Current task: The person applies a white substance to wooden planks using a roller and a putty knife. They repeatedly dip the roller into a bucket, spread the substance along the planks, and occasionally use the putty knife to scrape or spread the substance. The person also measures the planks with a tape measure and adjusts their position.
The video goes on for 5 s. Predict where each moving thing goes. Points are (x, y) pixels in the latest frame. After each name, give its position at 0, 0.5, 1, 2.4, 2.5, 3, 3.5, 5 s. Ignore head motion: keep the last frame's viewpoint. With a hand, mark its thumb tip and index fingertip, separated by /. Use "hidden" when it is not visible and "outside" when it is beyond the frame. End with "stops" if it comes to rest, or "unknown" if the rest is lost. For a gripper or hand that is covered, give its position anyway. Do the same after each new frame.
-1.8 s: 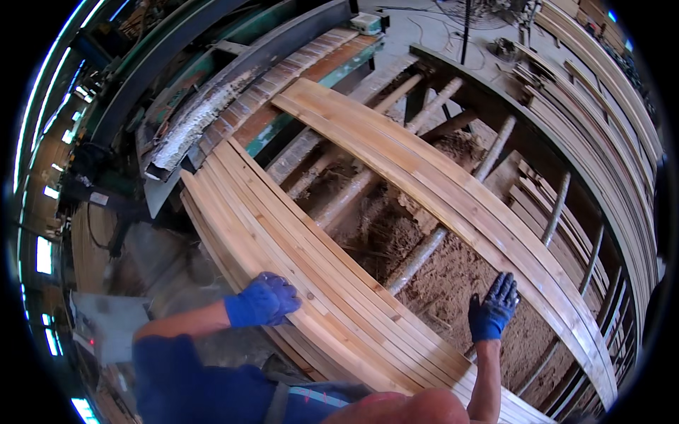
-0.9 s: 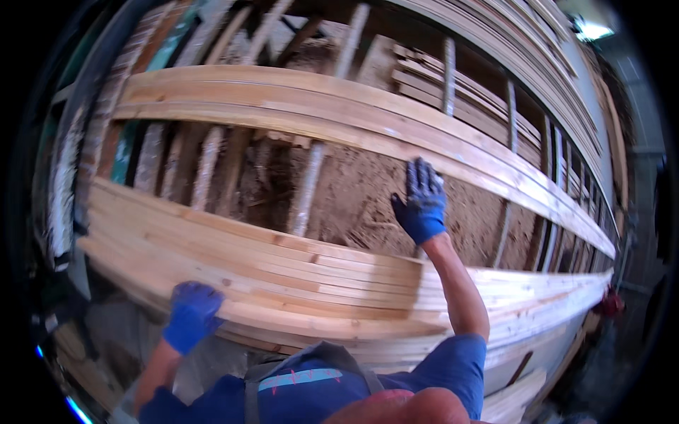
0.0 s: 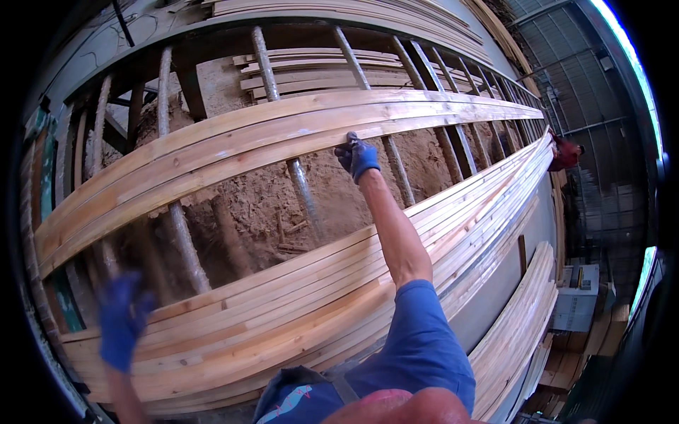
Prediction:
long narrow wooden plank: (299, 146) (321, 144) (326, 145) (356, 175) (354, 178) (375, 186) (243, 247) hidden
left hand: (144, 297)/(134, 277) (145, 145)/(141, 134) (139, 153)/(135, 149) (142, 300)/(127, 278) (141, 294)/(128, 271) (147, 280)/(143, 271) (179, 281)/(167, 292) (318, 420)/(321, 412)
right hand: (351, 131)/(344, 141) (349, 134)/(343, 143) (350, 136)/(344, 144) (325, 224)/(327, 212) (321, 222)/(324, 210) (333, 230)/(343, 214) (303, 228)/(309, 223) outside

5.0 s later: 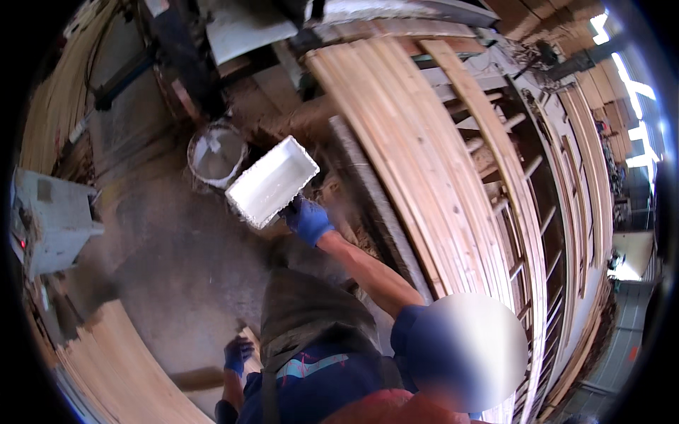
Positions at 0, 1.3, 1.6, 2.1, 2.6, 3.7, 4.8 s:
glue roller with white and teal hopper: (272, 183) (403, 35) (420, 58) (463, 155) (391, 43) (427, 133) (374, 82)
left hand: (235, 334)/(248, 337) (276, 179)/(285, 182) (305, 108)/(321, 109) (347, 110)/(358, 110) (354, 107)/(363, 105) (305, 88)/(341, 88) (317, 94)/(345, 92)
right hand: (283, 208)/(287, 199) (407, 53)/(407, 60) (423, 78)/(425, 85) (473, 169)/(470, 165) (397, 65)/(400, 74) (434, 152)/(431, 147) (381, 97)/(382, 97)

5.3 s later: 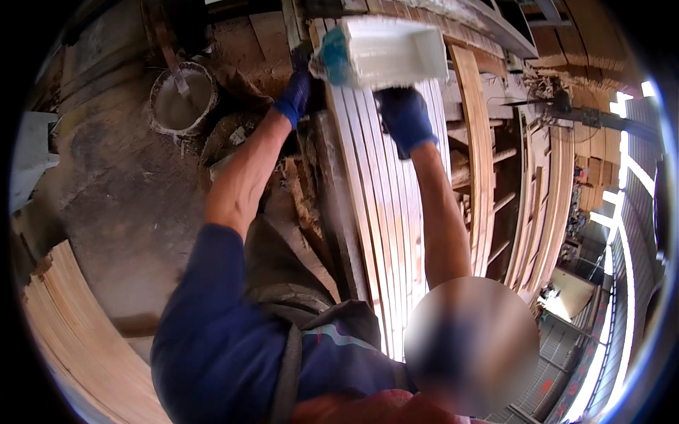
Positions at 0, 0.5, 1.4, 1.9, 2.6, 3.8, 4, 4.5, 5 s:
glue roller with white and teal hopper: (380, 56) (405, 87) (442, 141) (454, 298) (442, 374) (420, 411) outside (414, 416) (420, 392)
left hand: (299, 53)/(337, 67) (297, 100)/(301, 98) (286, 136)/(289, 118) (265, 254)/(266, 235) (298, 376)/(298, 374) (346, 413)/(345, 412) (355, 414)/(354, 413) (342, 415)/(339, 415) (334, 401)/(332, 399)
right hand: (378, 93)/(379, 98) (398, 356)/(399, 350) (439, 165)/(436, 161) (445, 312)/(443, 305) (433, 377)/(433, 373) (417, 414)/(418, 412) (407, 423)/(409, 420) (410, 415)/(411, 412) (417, 395)/(416, 392)

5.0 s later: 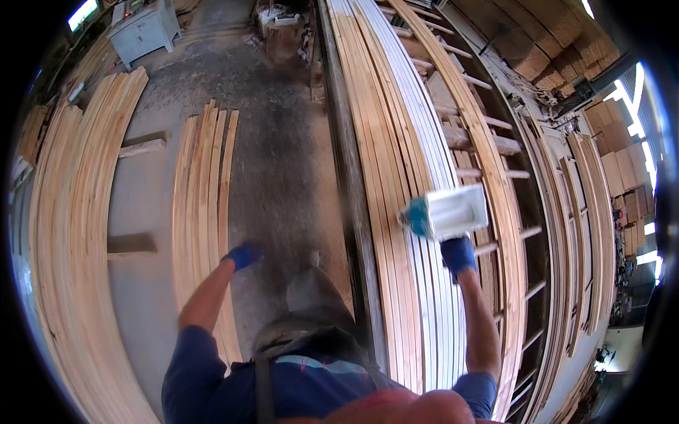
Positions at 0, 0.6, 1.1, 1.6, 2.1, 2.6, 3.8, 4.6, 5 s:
glue roller with white and teal hopper: (446, 214) (377, 28) outside (329, 7) (368, 61) (411, 222) outside outside outside
left hand: (262, 253)/(262, 251) (221, 173)/(220, 181) (234, 89)/(235, 93) (232, 105)/(234, 110) (220, 167)/(223, 170) (261, 229)/(267, 226) outside outside outside
right hand: (441, 235)/(440, 235) (377, 37)/(379, 41) outside (337, 7)/(339, 10) (365, 75)/(367, 84) (402, 251)/(405, 260) outside outside outside

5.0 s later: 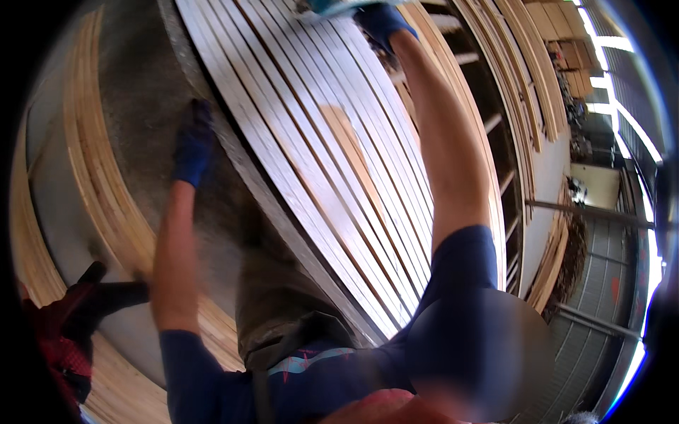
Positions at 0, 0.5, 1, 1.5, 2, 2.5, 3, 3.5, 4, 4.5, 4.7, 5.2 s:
glue roller with white and teal hopper: (339, 5) (454, 203) (478, 326) (477, 349) (478, 367) (474, 372) (466, 372) (449, 377) (426, 382) (454, 395) (458, 394) (456, 384)
left hand: (205, 109)/(201, 104) (231, 259)/(231, 248) (286, 360)/(286, 359) (344, 393)/(344, 391) (362, 401)/(361, 399) (374, 404)/(373, 402) (361, 400)/(361, 400) (347, 411)/(349, 409) (339, 400)/(339, 396) (358, 401)/(356, 400) (359, 403)/(359, 402) (371, 392)/(369, 389)
right hand: (353, 11)/(356, 10) (449, 222)/(447, 215) (475, 332)/(475, 325) (473, 356)/(476, 350) (477, 373)/(477, 370) (472, 378)/(473, 375) (467, 376)/(468, 371) (445, 346)/(449, 336) (441, 378)/(441, 372) (453, 400)/(453, 397) (456, 400)/(457, 398) (455, 390)/(457, 387)

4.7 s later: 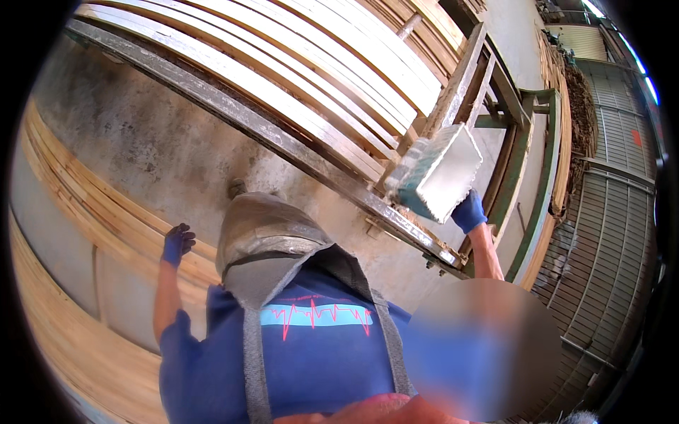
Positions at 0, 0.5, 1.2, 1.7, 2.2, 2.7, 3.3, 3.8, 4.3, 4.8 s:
glue roller with white and teal hopper: (437, 174) (380, 105) (453, 110) (356, 55) outside hidden hidden hidden (185, 18) (411, 182)
left hand: (183, 225)/(187, 227) (189, 190)/(193, 190) (195, 208)/(199, 211) (176, 236)/(184, 240) (116, 236)/(122, 235) (44, 134)/(49, 132) (51, 162)/(56, 163) (57, 147)/(63, 148) (110, 204)/(116, 208) (146, 199)/(151, 206)
right hand: (443, 197)/(443, 189) (395, 134)/(395, 122) (461, 132)/(459, 125) (368, 89)/(366, 87) outside unknown

